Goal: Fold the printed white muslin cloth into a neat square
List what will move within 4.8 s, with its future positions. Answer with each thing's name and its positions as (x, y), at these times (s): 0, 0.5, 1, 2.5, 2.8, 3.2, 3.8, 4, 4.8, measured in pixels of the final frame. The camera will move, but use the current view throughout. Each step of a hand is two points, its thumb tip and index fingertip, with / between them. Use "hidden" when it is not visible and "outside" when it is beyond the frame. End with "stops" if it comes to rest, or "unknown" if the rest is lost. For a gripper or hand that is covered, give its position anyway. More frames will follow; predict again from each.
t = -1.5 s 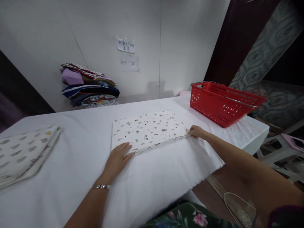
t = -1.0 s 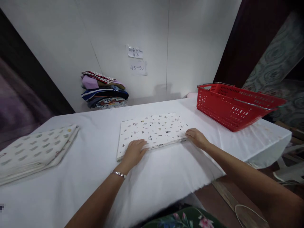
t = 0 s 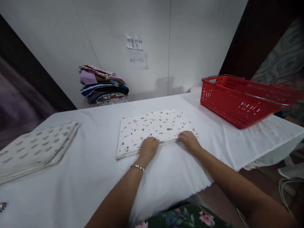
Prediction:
left hand: (159, 143)/(159, 143) (160, 144)/(161, 142) (161, 144)/(161, 142) (176, 140)/(177, 139) (175, 140)/(176, 139) (175, 140)/(176, 139) (175, 141)/(177, 139) (175, 140)/(177, 139) (163, 146)/(167, 144)
right hand: (180, 138)/(177, 138) (180, 140)/(177, 138) (180, 138)/(177, 138) (179, 138)/(176, 137) (189, 137)/(187, 135) (198, 128)/(197, 134) (193, 130)/(196, 132) (195, 131)/(197, 130) (183, 141)/(180, 132)

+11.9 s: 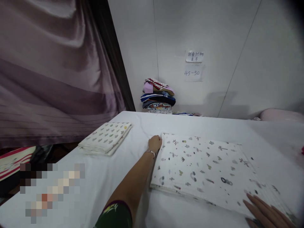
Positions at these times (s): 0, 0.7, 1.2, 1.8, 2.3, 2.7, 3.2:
printed white muslin cloth: (207, 168) (206, 168) (200, 167) (194, 164) stops
left hand: (160, 140)/(160, 141) (163, 136)/(160, 141) (167, 139)/(164, 134) (173, 148)/(168, 140) (173, 148)/(168, 140) (180, 142)/(175, 134) (179, 142)/(174, 134)

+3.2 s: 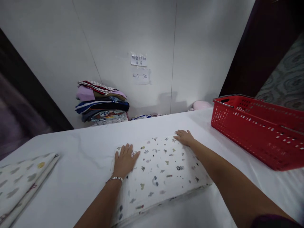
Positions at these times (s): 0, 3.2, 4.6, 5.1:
printed white muslin cloth: (159, 167) (151, 134) (154, 180) (155, 177)
left hand: (138, 153)/(131, 146) (103, 121)/(103, 118) outside/(120, 212) (156, 200)/(157, 178)
right hand: (175, 137)/(175, 132) (191, 108)/(190, 108) (210, 188)/(195, 179) (179, 178)/(175, 163)

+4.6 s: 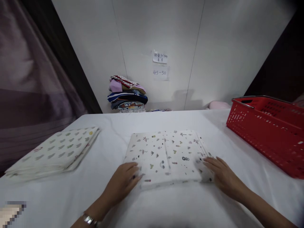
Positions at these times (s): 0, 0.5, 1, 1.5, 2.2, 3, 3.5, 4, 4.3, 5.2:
left hand: (141, 178)/(142, 170) (168, 171)/(169, 156) (161, 163)/(160, 150) (146, 150)/(142, 144) (139, 136)/(136, 137) (135, 132)/(135, 135) (135, 131)/(134, 134) (135, 131)/(133, 133) (135, 131)/(134, 134) (133, 164)/(125, 158)
right hand: (214, 173)/(202, 164) (187, 161)/(185, 150) (190, 153)/(190, 143) (190, 150)/(189, 142) (177, 139)/(177, 133) (166, 141)/(166, 135) (182, 137)/(184, 131) (185, 136)/(188, 130) (185, 137)/(188, 131) (185, 171)/(182, 159)

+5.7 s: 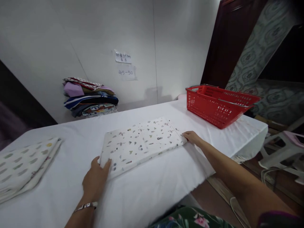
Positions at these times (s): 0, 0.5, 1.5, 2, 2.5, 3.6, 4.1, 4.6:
left hand: (110, 157)/(99, 157) (109, 158)/(98, 157) (109, 160)/(100, 160) (109, 161)/(101, 160) (109, 162)/(101, 161) (101, 174)/(106, 169) (98, 165)/(103, 167) unknown
right hand: (183, 134)/(183, 138) (181, 138)/(183, 139) (175, 129)/(177, 131) (174, 128)/(177, 130) (163, 138)/(163, 132) (133, 170)/(130, 162) (141, 165)/(138, 155) (141, 167)/(138, 157)

